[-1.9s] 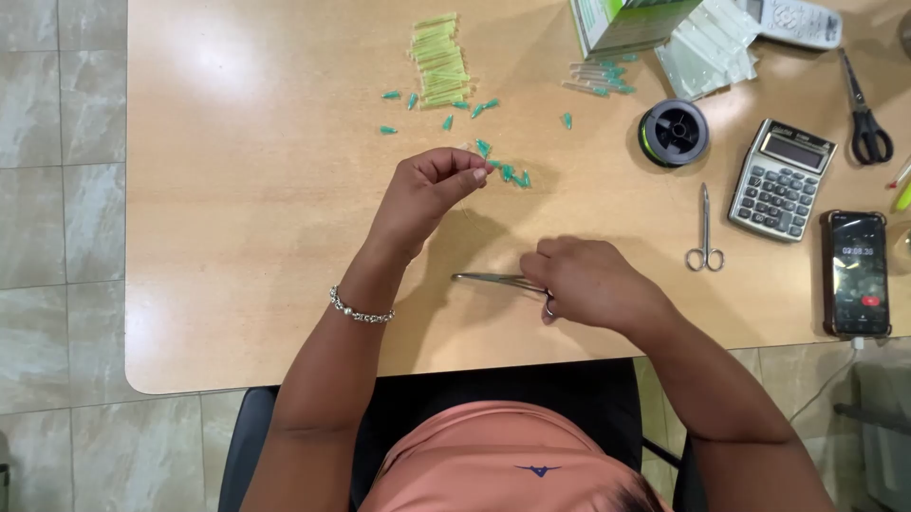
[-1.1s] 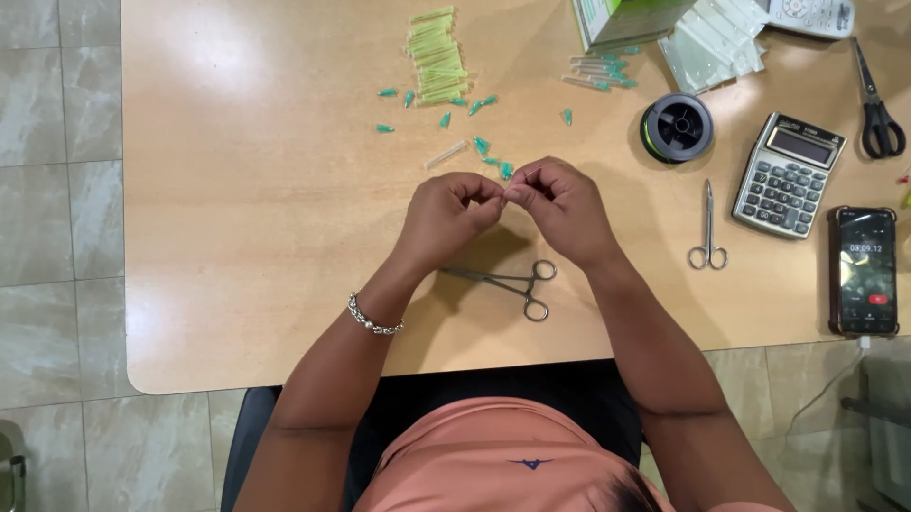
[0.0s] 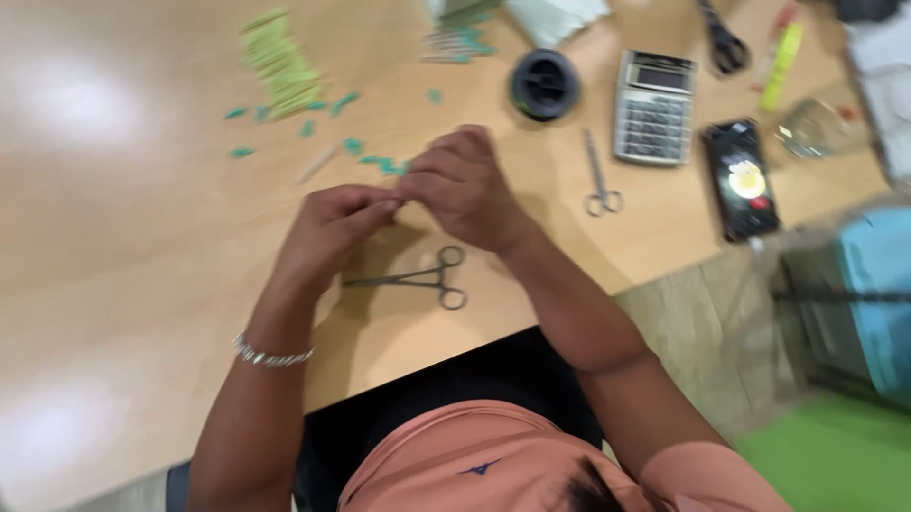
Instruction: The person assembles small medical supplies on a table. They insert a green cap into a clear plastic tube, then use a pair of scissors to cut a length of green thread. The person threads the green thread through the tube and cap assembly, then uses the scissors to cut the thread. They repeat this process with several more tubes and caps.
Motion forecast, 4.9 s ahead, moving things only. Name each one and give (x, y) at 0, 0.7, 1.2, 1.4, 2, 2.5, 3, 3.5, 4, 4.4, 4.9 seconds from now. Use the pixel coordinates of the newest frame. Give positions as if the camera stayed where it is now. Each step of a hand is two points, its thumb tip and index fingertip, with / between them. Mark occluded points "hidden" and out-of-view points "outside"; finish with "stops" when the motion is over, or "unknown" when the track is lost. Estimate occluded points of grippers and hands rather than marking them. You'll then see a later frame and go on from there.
coiled green thread: (400, 198) (384, 183) (395, 193) (385, 183) (389, 186) (401, 205) (415, 213) (379, 176) (400, 187) (381, 167) (395, 166)
left hand: (402, 205)/(400, 210) (371, 181)/(368, 161) (380, 212)/(388, 183) (375, 191)/(372, 160) (382, 197)/(378, 165) (393, 228)/(399, 196) (406, 230)/(414, 207) (368, 189)/(363, 160) (397, 207)/(400, 183) (383, 183)/(379, 158) (379, 184)/(391, 174)
right hand: (393, 188)/(402, 191) (386, 208)/(398, 203) (409, 193)/(407, 186) (403, 207)/(394, 202) (408, 218)/(399, 209) (429, 188)/(422, 185) (422, 192)/(413, 184) (403, 212)/(405, 211) (412, 185)/(407, 185) (401, 184)/(403, 194) (406, 183)/(410, 193)

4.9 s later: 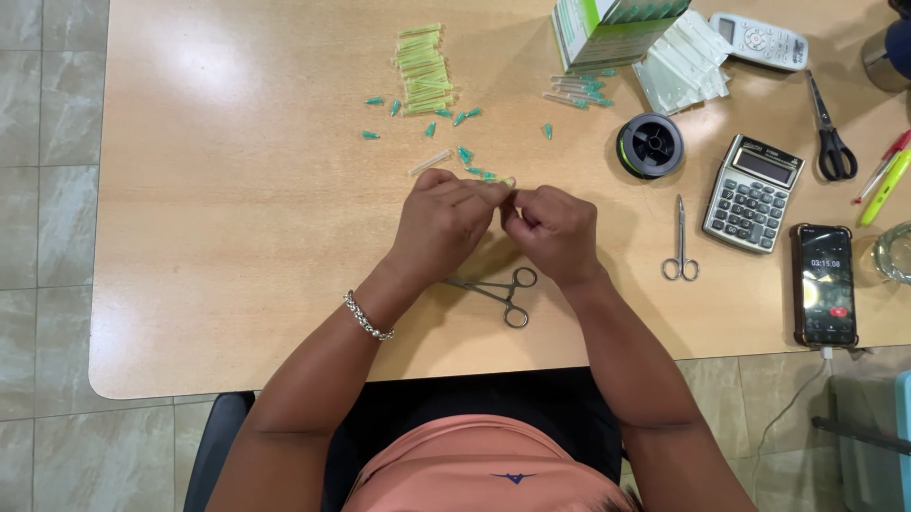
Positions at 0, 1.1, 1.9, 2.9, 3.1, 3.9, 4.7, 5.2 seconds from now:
coiled green thread: (510, 183) (482, 235) (506, 208) (499, 212) (490, 216) (502, 198) (498, 209) (491, 211)
left hand: (492, 196)/(506, 189) (482, 251)/(480, 210) (503, 216)/(504, 198) (489, 212)/(492, 208) (484, 211)/(487, 208) (488, 205)/(488, 201) (486, 209)/(489, 206) (480, 213)/(484, 214)
right hand: (511, 201)/(513, 211) (490, 249)/(483, 231) (509, 207)/(510, 206) (498, 219)/(486, 191) (498, 221)/(486, 192) (502, 226)/(513, 168) (489, 232)/(483, 185) (491, 214)/(489, 197)

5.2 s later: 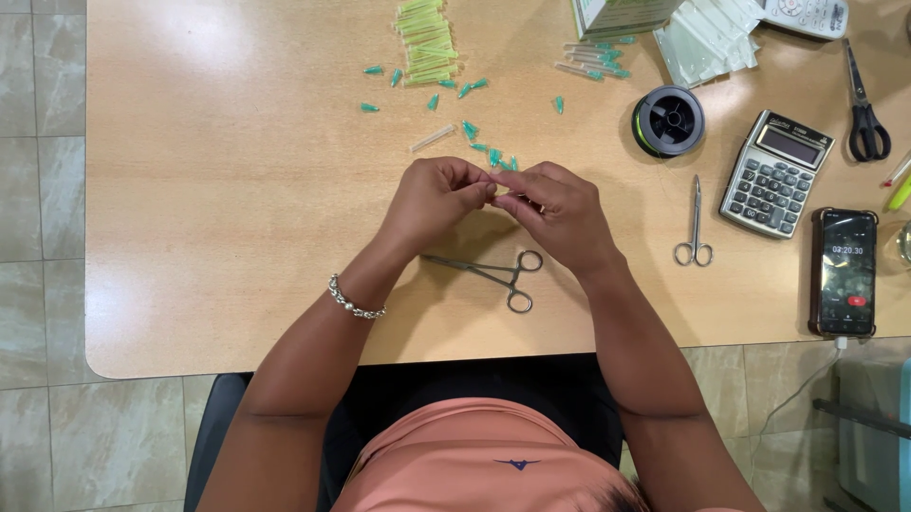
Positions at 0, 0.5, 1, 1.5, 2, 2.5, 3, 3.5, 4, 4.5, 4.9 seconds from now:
coiled green thread: (498, 191) (503, 190) (508, 180) (527, 169) (518, 174) (510, 174) (511, 180) (508, 177) (511, 189) (506, 186) (509, 182)
clear plastic tube: (433, 138) (433, 138) (441, 134) (502, 170) (507, 174) (505, 174) (506, 181) (502, 177) (506, 189) (503, 185) (500, 182)
left hand: (486, 192)/(490, 193) (502, 192)/(496, 194) (426, 139)/(425, 135) (489, 170)/(490, 169) (495, 176)/(496, 174) (491, 175)/(491, 173) (498, 182)/(510, 173) (487, 176)/(510, 164) (502, 197)/(503, 202) (504, 193)/(505, 196) (497, 184)/(507, 188)
right hand: (498, 194)/(495, 175) (508, 181)/(505, 181) (519, 173)/(518, 177) (540, 161)/(537, 164) (532, 165)/(531, 170) (521, 171)/(523, 168) (511, 185)/(514, 162) (518, 180)/(520, 161) (511, 197)/(515, 177) (508, 190)/(513, 178) (516, 182)/(519, 171)

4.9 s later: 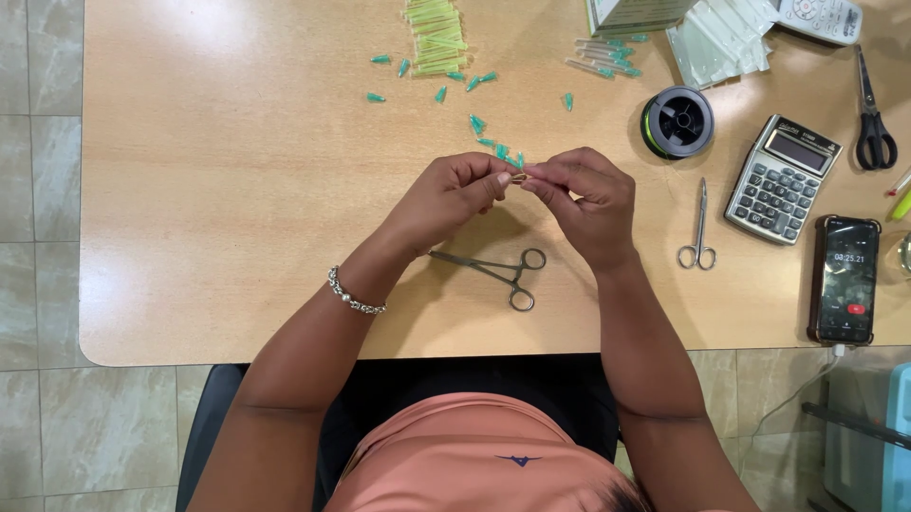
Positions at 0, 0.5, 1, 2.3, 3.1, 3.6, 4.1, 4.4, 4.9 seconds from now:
clear plastic tube: hidden hidden hidden hidden (591, 63) (591, 63) (591, 71) (587, 105) hidden
needle with green hub: hidden hidden hidden hidden (614, 69) (614, 69) (610, 74) (608, 109) (521, 179)
left hand: (507, 179)/(516, 184) (507, 180)/(517, 185) (506, 176)/(515, 177) (509, 172)/(512, 165) (447, 23)/(457, 21) (559, 69)/(563, 59) (568, 64)/(575, 59) (564, 112)/(565, 98) (502, 194)/(501, 191)
right hand: (525, 178)/(529, 168) (519, 181)/(521, 173) (526, 177)/(529, 167) (520, 172)/(526, 167) (584, 135)/(577, 127) (654, 108)/(653, 94) (651, 105)/(649, 93) (625, 100)/(615, 98) (527, 168)/(526, 188)

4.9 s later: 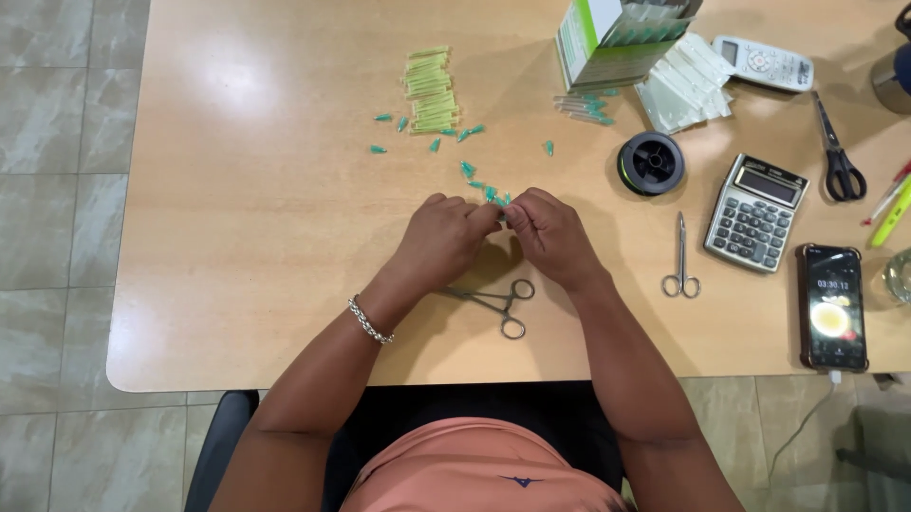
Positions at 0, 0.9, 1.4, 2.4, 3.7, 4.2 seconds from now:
needle with green hub: (504, 213) (485, 224) stops
black spool of green thread: (651, 164) (651, 164) (650, 160) (573, 214) (595, 244) (665, 213)
left hand: (489, 228)/(488, 226) (450, 212)/(450, 197) (463, 213)/(459, 201) (507, 236)/(521, 229) (512, 263)/(520, 259) (394, 158)/(394, 152)
right hand: (508, 204)/(509, 222) (515, 217)/(516, 193) (628, 176)/(681, 130) (572, 212)/(602, 200) (619, 230)/(616, 210) (691, 222)/(673, 208)

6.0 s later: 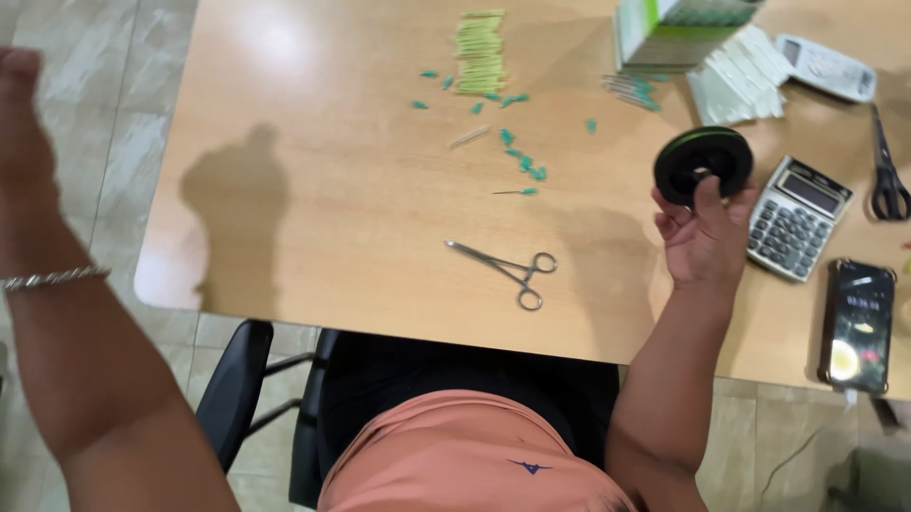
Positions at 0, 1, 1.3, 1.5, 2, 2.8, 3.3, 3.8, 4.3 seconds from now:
black spool of green thread: (703, 168) (717, 162) (704, 166) (699, 165) (679, 168) stops
small steel scissors: (719, 264) (719, 264) (719, 264) (719, 264) (722, 247) (682, 255) (649, 232) (724, 245) (727, 252)
length of green thread: hidden hidden (577, 113) (565, 117) (540, 122) (538, 123) (537, 122) (665, 139) (616, 140)
left hand: (11, 45)/(24, 61) (642, 207)/(634, 172) (628, 194)/(616, 194) (621, 196)/(621, 196) (611, 205)/(604, 209) (618, 202)/(611, 203) (626, 200)/(614, 200) (661, 144)/(661, 140) (601, 157)/(620, 144)
right hand: (712, 175)/(730, 179) (699, 167)/(720, 172) (680, 171)/(705, 178) (683, 170)/(698, 186) (703, 257)/(740, 252) (671, 262)/(667, 269) (639, 248)/(638, 263) (706, 273)/(715, 262) (585, 146)/(611, 107)

